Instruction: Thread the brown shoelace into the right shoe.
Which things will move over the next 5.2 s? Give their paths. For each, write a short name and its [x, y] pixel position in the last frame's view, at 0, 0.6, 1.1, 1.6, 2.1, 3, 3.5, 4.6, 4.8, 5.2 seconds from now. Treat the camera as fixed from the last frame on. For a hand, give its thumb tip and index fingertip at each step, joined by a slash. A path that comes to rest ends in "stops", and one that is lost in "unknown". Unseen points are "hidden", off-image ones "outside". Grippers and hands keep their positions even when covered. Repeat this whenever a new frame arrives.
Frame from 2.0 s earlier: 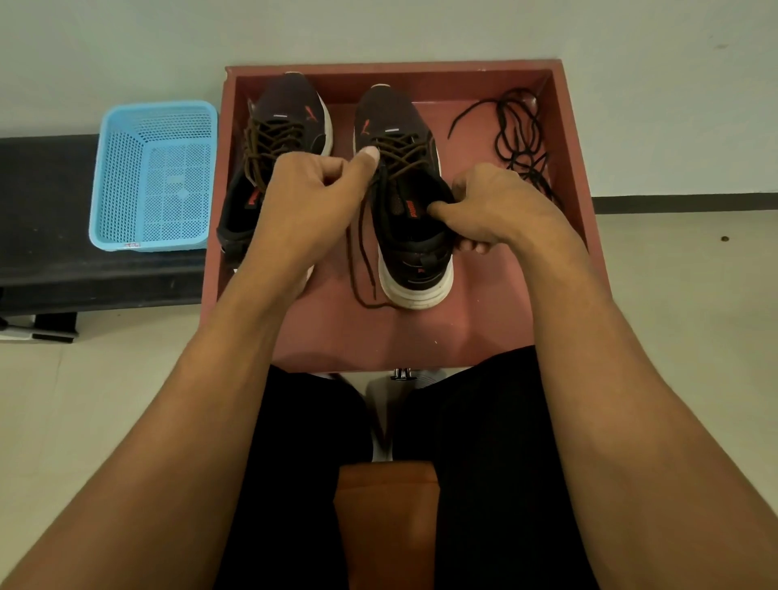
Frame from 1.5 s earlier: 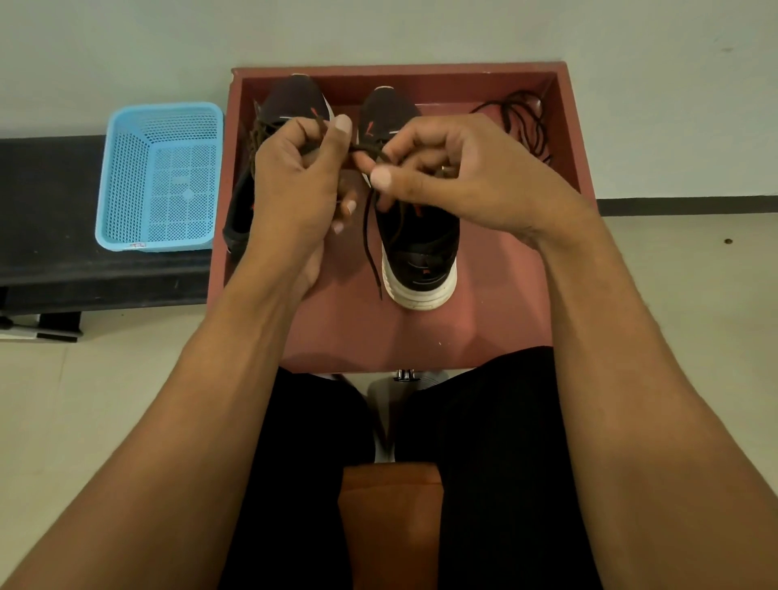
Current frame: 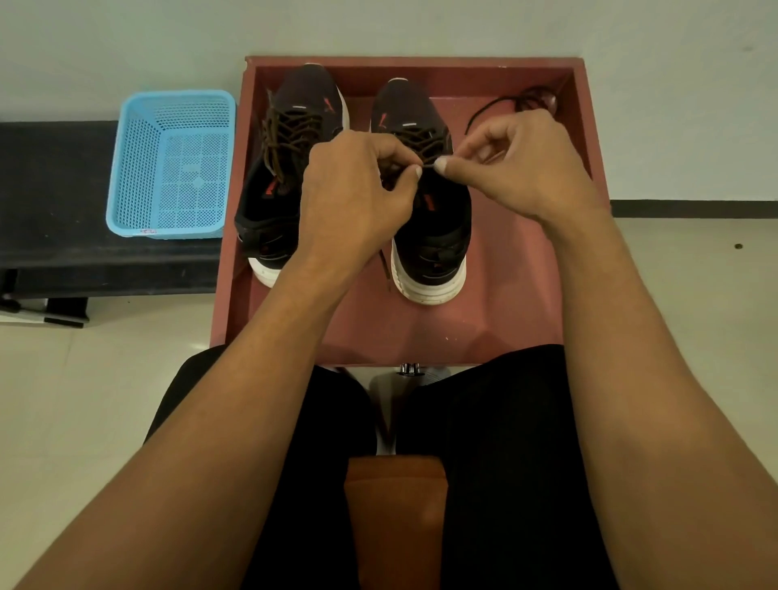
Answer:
left hand: [419, 161]/[422, 156] [428, 165]/[424, 164] [431, 167]/[424, 168] [429, 168]/[425, 168] [424, 186]/[384, 148] [396, 193]/[334, 161] [393, 181]/[372, 174] [370, 156]/[367, 175] [366, 161]/[363, 179] [377, 130]/[371, 175]
right hand: [439, 162]/[455, 163] [443, 169]/[446, 175] [438, 172]/[442, 177] [445, 167]/[438, 173] [485, 176]/[471, 180] [463, 173]/[460, 188] [456, 175]/[441, 163] [447, 164]/[449, 176] [456, 160]/[462, 177] [465, 109]/[481, 160]

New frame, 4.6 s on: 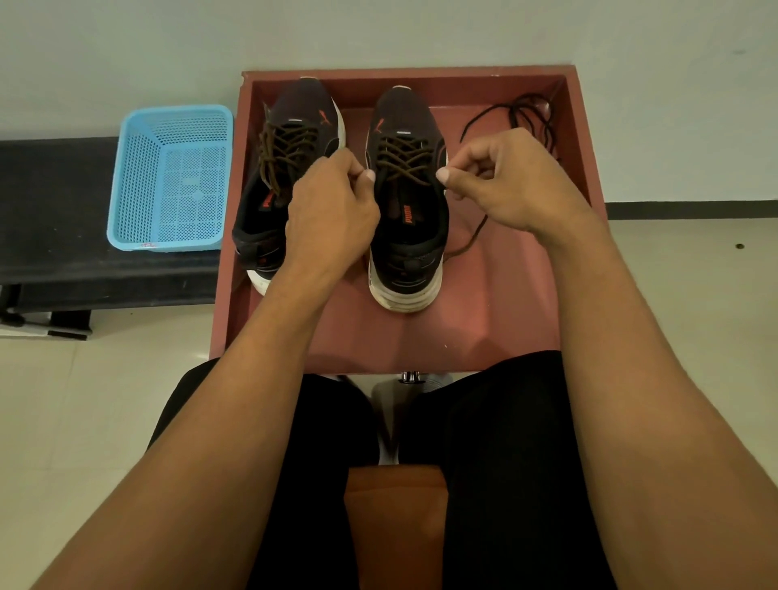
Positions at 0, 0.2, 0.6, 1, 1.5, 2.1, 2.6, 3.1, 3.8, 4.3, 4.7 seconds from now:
brown shoelace: [405, 167] [403, 167] [405, 165] [408, 161] [411, 149] [391, 140] [408, 148] [395, 152] [395, 180] stops
left hand: [364, 168]/[362, 186] [361, 172]/[358, 190] [370, 143]/[365, 186] [369, 119]/[372, 162] [371, 129]/[371, 126] [401, 126]/[391, 126] [403, 162]/[390, 156] [376, 143]/[388, 132] [321, 144]/[357, 144] [388, 183]/[375, 179] [377, 192]/[368, 187]
right hand: [441, 174]/[443, 185] [449, 169]/[457, 186] [457, 120]/[474, 169] [467, 89]/[465, 119] [478, 74]/[457, 90] [390, 162]/[380, 166] [412, 129]/[398, 136] [414, 97]/[390, 128] [475, 123]/[468, 144] [427, 164]/[434, 167] [422, 193]/[433, 195]

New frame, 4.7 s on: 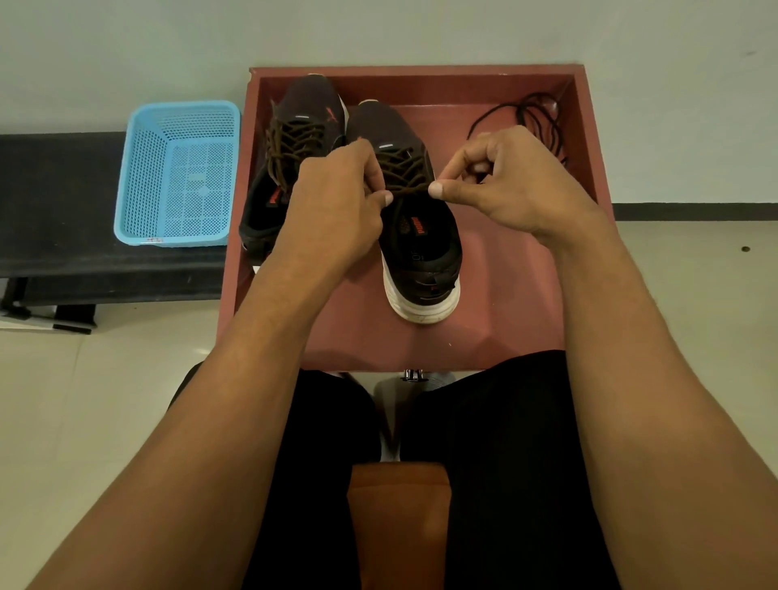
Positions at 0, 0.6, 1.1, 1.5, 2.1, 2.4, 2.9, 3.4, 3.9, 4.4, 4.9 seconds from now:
brown shoelace: [406, 178] [412, 171] [404, 162] [407, 161] [412, 160] [414, 158] [413, 167] [408, 162] [402, 167] [402, 164] [405, 170]
left hand: [384, 190]/[376, 185] [380, 146]/[377, 190] [373, 125]/[389, 172] [389, 145]/[395, 172] [394, 159]/[410, 161] [407, 156]/[397, 159] [402, 175]/[404, 168] [403, 169]/[390, 169] [408, 171]/[390, 173] [385, 169]/[388, 164] [401, 176]/[393, 167]
right hand: [429, 191]/[441, 193] [440, 147]/[437, 179] [423, 148]/[432, 170] [429, 147]/[417, 168] [424, 174]/[419, 164] [421, 173]/[430, 167] [423, 180]/[414, 167] [415, 172]/[413, 162] [408, 161]/[412, 156] [413, 170]/[420, 153] [413, 182]/[426, 154]

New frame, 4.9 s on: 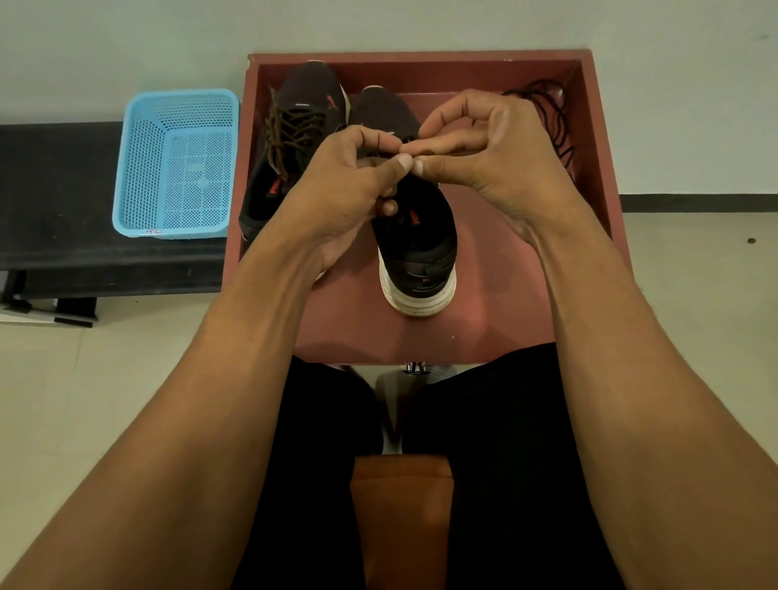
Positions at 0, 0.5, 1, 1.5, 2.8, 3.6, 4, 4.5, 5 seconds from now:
dark sneaker with white sole: [410, 204] [410, 204] [410, 204] [410, 204] [410, 204] [406, 197] [396, 181] [393, 172] [376, 149]
brown shoelace: [407, 158] [408, 161] [404, 156] [402, 155] [406, 164] [372, 123] stops
left hand: [403, 165]/[395, 155] [407, 173]/[411, 148] [404, 155]/[399, 140] [394, 172]/[404, 176] [367, 175]/[377, 202] [394, 146]/[377, 148] [396, 152]/[371, 133] [400, 147]/[371, 123] [401, 142]/[366, 107]
right hand: [415, 171]/[429, 142] [419, 177]/[423, 155] [411, 172]/[419, 157] [410, 176]/[417, 161] [430, 196]/[441, 190] [429, 216]/[435, 180] [409, 196]/[414, 168] [406, 181]/[409, 155] [408, 171]/[418, 141]

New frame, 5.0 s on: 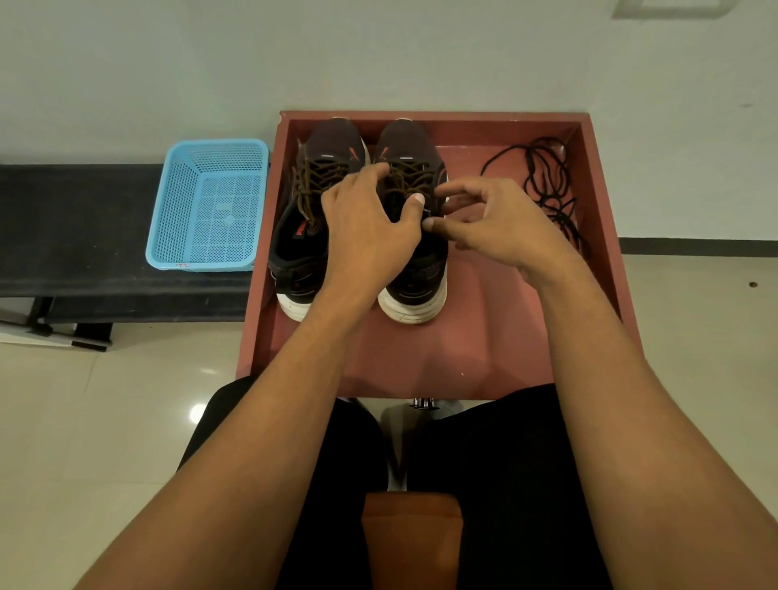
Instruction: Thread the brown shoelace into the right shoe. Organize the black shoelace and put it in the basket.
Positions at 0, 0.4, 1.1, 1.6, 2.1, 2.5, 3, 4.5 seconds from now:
black shoelace: [564, 221] [564, 221] [543, 220] [535, 249] [544, 222] [597, 148] [496, 245] [437, 244]
left hand: [418, 194]/[387, 163] [435, 162]/[414, 117] [495, 196]/[505, 181] [479, 192]/[489, 183] [506, 202]/[508, 174] [504, 189]/[503, 220] [493, 171]/[501, 206] [358, 105]/[382, 115]
right hand: [424, 219]/[433, 192] [509, 130]/[514, 116] [527, 226]/[548, 189] [530, 216]/[531, 214] [533, 169]/[525, 169] [616, 103]/[591, 108] [505, 219]/[498, 175] [462, 240]/[457, 247]

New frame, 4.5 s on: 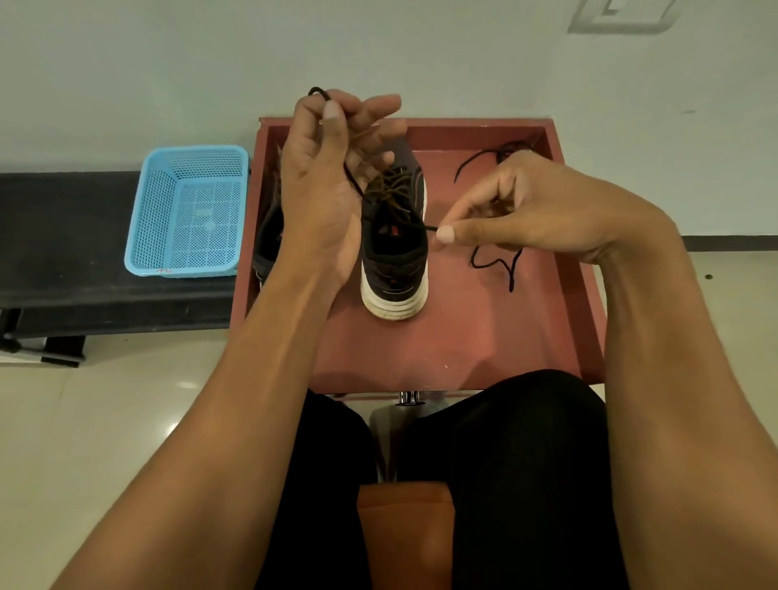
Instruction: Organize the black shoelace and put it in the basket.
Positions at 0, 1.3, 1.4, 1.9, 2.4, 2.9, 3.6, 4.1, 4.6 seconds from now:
black shoelace: [419, 224] [396, 170] [433, 164] [376, 156] [435, 170] [371, 136] [152, 218] [168, 248] [182, 248]
left hand: [339, 109]/[362, 118] [370, 115]/[424, 159] [407, 126]/[450, 192] [347, 102]/[397, 130] [417, 125]/[445, 197] [355, 106]/[356, 160] [106, 165]/[142, 180] [112, 164]/[134, 180] [120, 132]/[160, 148]
right hand: [441, 233]/[436, 240] [429, 145]/[429, 180] [460, 95]/[455, 130] [409, 222]/[412, 248] [453, 108]/[453, 142] [387, 129]/[357, 156] [179, 185]/[169, 193] [178, 219]/[174, 224] [144, 193]/[142, 196]

